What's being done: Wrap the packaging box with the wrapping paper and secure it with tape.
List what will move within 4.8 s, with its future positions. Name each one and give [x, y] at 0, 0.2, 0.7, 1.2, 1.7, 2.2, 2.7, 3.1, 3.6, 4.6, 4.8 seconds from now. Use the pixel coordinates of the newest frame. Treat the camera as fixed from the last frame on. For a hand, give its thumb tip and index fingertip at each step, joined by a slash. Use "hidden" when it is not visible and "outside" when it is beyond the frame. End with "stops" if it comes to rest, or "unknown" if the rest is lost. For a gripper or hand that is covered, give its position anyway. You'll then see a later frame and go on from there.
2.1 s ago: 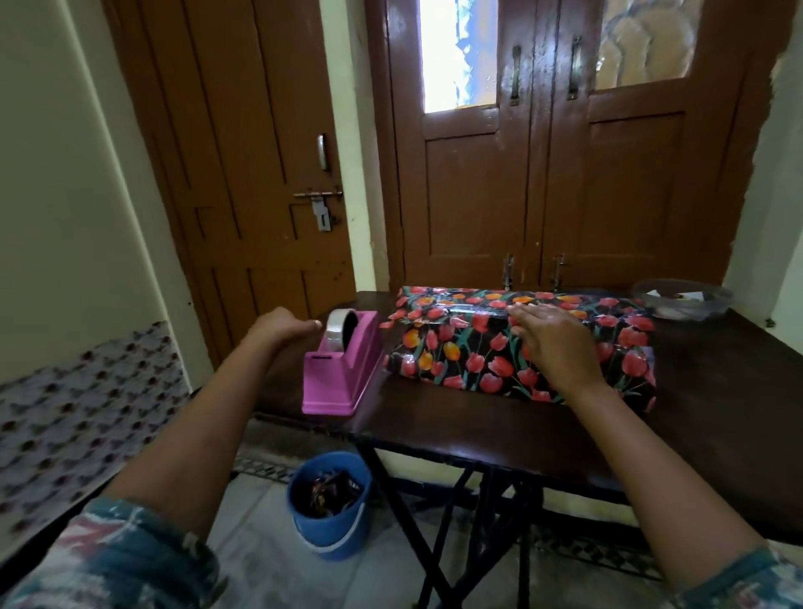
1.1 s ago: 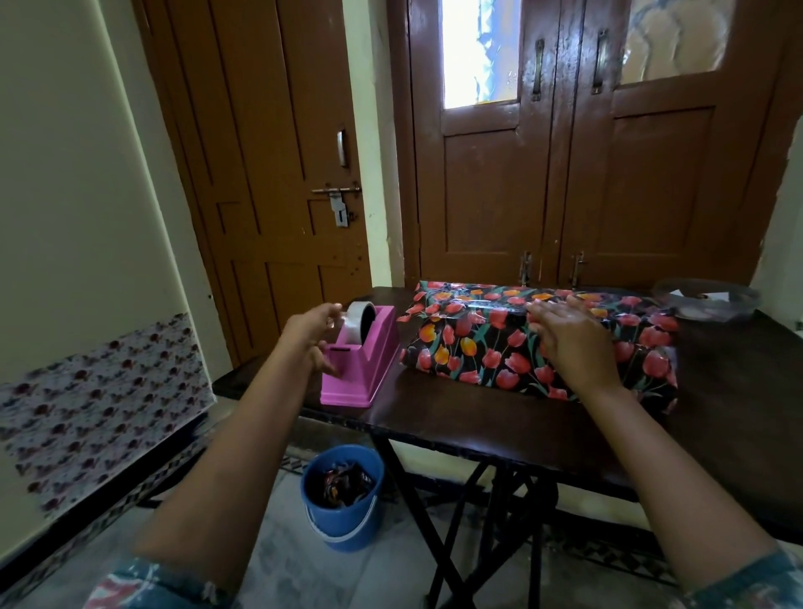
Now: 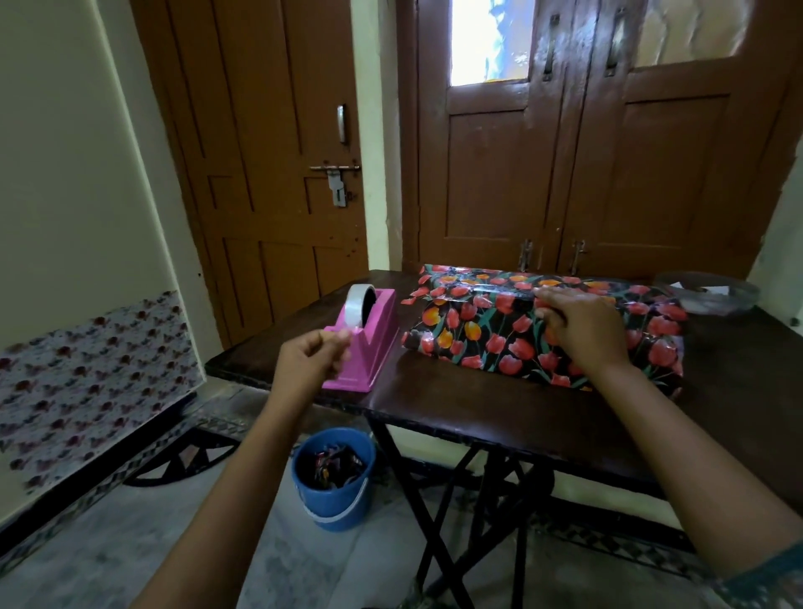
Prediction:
strip of clear tape: [348, 330] [450, 301] [530, 295] [529, 298] [514, 293] hidden hidden hidden hidden hidden hidden
left hand: [348, 332]/[353, 347] [453, 302]/[458, 320] [530, 292]/[531, 316] [531, 292]/[524, 329] [505, 304]/[502, 318] [529, 332]/[531, 298] [478, 295]/[481, 276] [480, 296]/[489, 277] [397, 283]/[402, 279] [354, 310]/[347, 320] [349, 299]/[346, 311]
right hand: [541, 306]/[537, 290] [542, 307]/[540, 273] [536, 305]/[559, 249] [535, 310]/[547, 260] [535, 313]/[550, 263] [538, 312]/[556, 261] [539, 309]/[535, 291] [521, 306]/[534, 265] [495, 320]/[497, 291] stops

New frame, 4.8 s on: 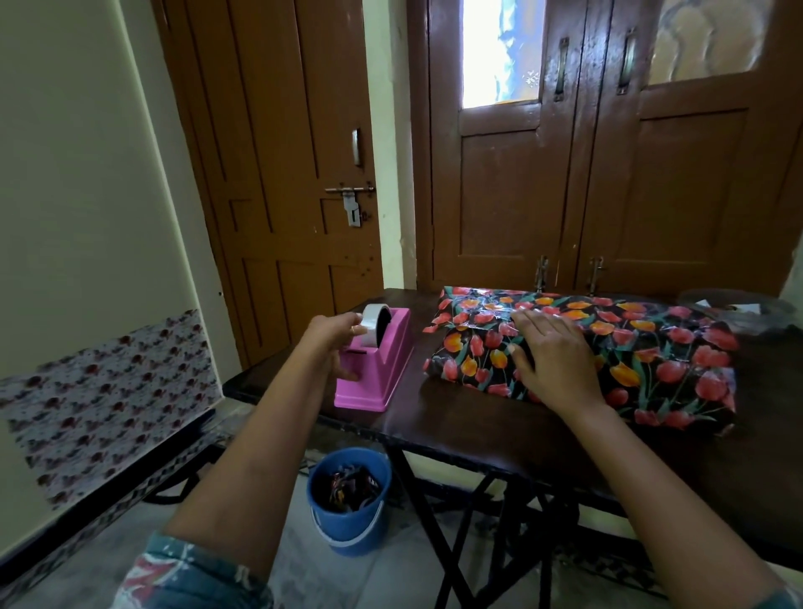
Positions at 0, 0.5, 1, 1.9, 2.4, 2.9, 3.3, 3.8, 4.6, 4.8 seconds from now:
box in tulip-print wrapping paper: [577, 355] [579, 356] [576, 354] [566, 350] [568, 349] [567, 350] [569, 351] [578, 351] [554, 347] [538, 344]
strip of clear tape: [363, 325] [355, 343] [355, 362] [492, 312] [496, 323] [488, 334] hidden hidden hidden hidden
left hand: [365, 321]/[361, 333] [355, 344]/[354, 350] [354, 361]/[356, 377] [487, 308]/[491, 333] [492, 319]/[496, 342] [489, 340]/[470, 370] [501, 323]/[504, 311] [494, 293]/[501, 283] [496, 315]/[502, 310] [474, 312]/[484, 306]
right hand: [513, 346]/[517, 315] [516, 347]/[518, 315] [516, 346]/[516, 314] [511, 340]/[513, 311] [513, 340]/[515, 311] [513, 340]/[515, 312] [514, 339]/[516, 309] [512, 337]/[517, 308] [633, 338]/[632, 318] [602, 335]/[604, 316]

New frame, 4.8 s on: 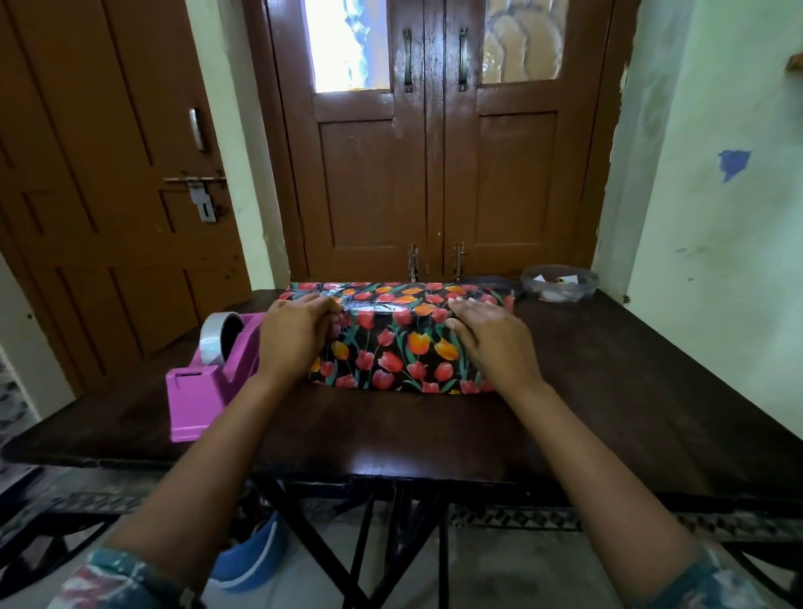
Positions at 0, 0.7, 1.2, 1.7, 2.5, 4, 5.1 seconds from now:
strip of clear tape: hidden hidden hidden hidden [183, 355] [402, 312] [410, 345]
left hand: [329, 311]/[339, 304] [326, 311]/[338, 306] [205, 313]/[213, 310] [206, 342]/[199, 367] [180, 358]/[188, 363] [400, 311]/[406, 337] [418, 350]/[410, 382]

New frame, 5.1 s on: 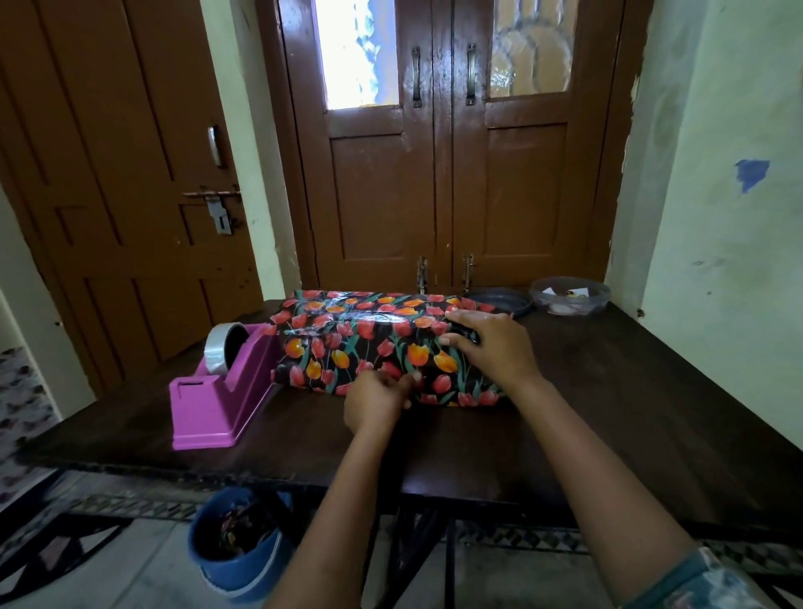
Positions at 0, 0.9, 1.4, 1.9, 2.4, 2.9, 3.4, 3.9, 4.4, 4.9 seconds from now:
box in tulip-print wrapping paper: [389, 348] [388, 348] [376, 382] [366, 378] [418, 283] [396, 291] [377, 313] [383, 325] [392, 330] [394, 333]
left hand: [417, 363]/[408, 395] [403, 295]/[404, 309] [396, 285]/[384, 306] [375, 306]/[354, 327] [368, 292]/[363, 275] [372, 319]/[338, 227] [357, 319]/[334, 243] [368, 328]/[356, 264] [374, 336]/[361, 265] [373, 339]/[361, 277]
right hand: [435, 334]/[443, 308] [436, 333]/[442, 308] [470, 308]/[493, 291] [418, 307]/[435, 331] [441, 245]/[465, 230] [422, 291]/[460, 254] [401, 297]/[425, 264] [373, 213]/[397, 227] [399, 231]/[430, 251] [420, 241]/[426, 238]

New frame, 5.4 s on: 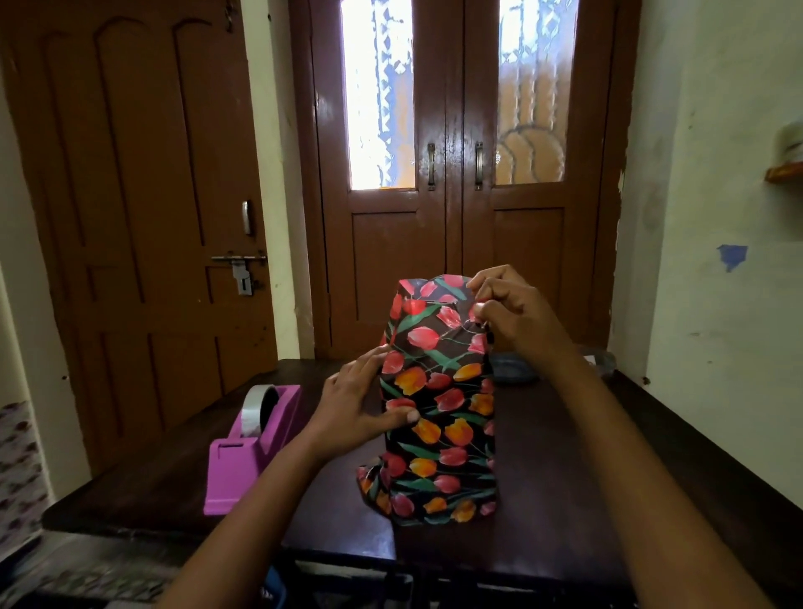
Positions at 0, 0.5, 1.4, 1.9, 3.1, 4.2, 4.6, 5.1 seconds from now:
box in tulip-print wrapping paper: [438, 402] [434, 401] [443, 415] [462, 414] [471, 425] [473, 434] stops
left hand: [418, 405]/[402, 344] [414, 403]/[397, 345] [417, 346]/[428, 324] [432, 357]/[438, 333] [449, 363]/[461, 338] [411, 324]/[424, 334] [285, 382]/[283, 393] [247, 421]/[237, 441]
right hand: [471, 300]/[472, 315] [451, 296]/[458, 320] [461, 364]/[469, 345] [466, 284]/[473, 308] [466, 391]/[458, 326] [474, 366]/[464, 350] stops

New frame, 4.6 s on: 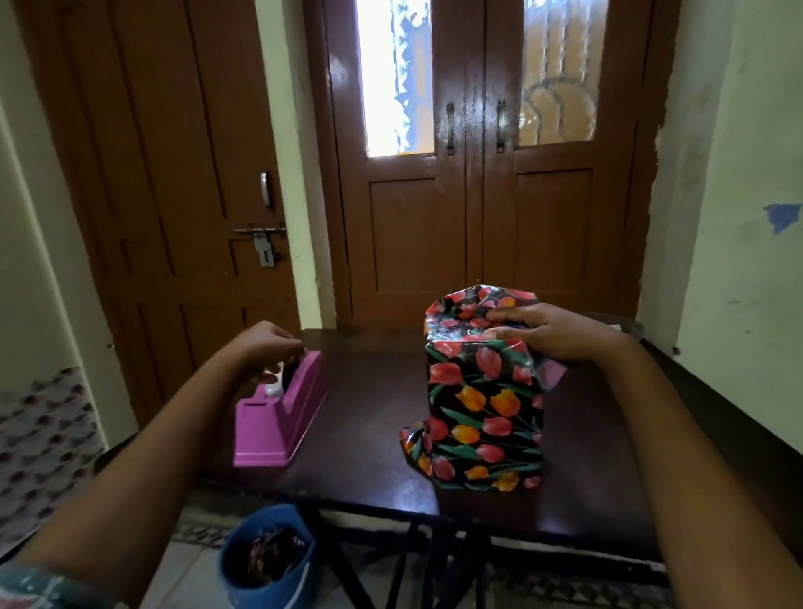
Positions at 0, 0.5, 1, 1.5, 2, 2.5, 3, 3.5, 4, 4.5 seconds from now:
strip of clear tape: hidden hidden [265, 369] [255, 399] [252, 416] [274, 358] [484, 301] [493, 319] [490, 324] [474, 320]
left hand: [305, 345]/[304, 356] [271, 382]/[263, 400] [274, 362]/[272, 378] [251, 404]/[255, 412] [256, 418]/[253, 432] [275, 362]/[276, 379] [488, 302]/[474, 314] [507, 316]/[488, 323] [491, 321]/[443, 324] [474, 322]/[485, 321]
right hand: [486, 330]/[475, 313] [486, 325]/[481, 311] [487, 325]/[480, 310] [489, 322]/[482, 308] [489, 324]/[483, 309] [490, 323]/[483, 309] [489, 327]/[499, 296] [486, 328]/[497, 297] [488, 328]/[498, 299] [491, 329]/[482, 303]

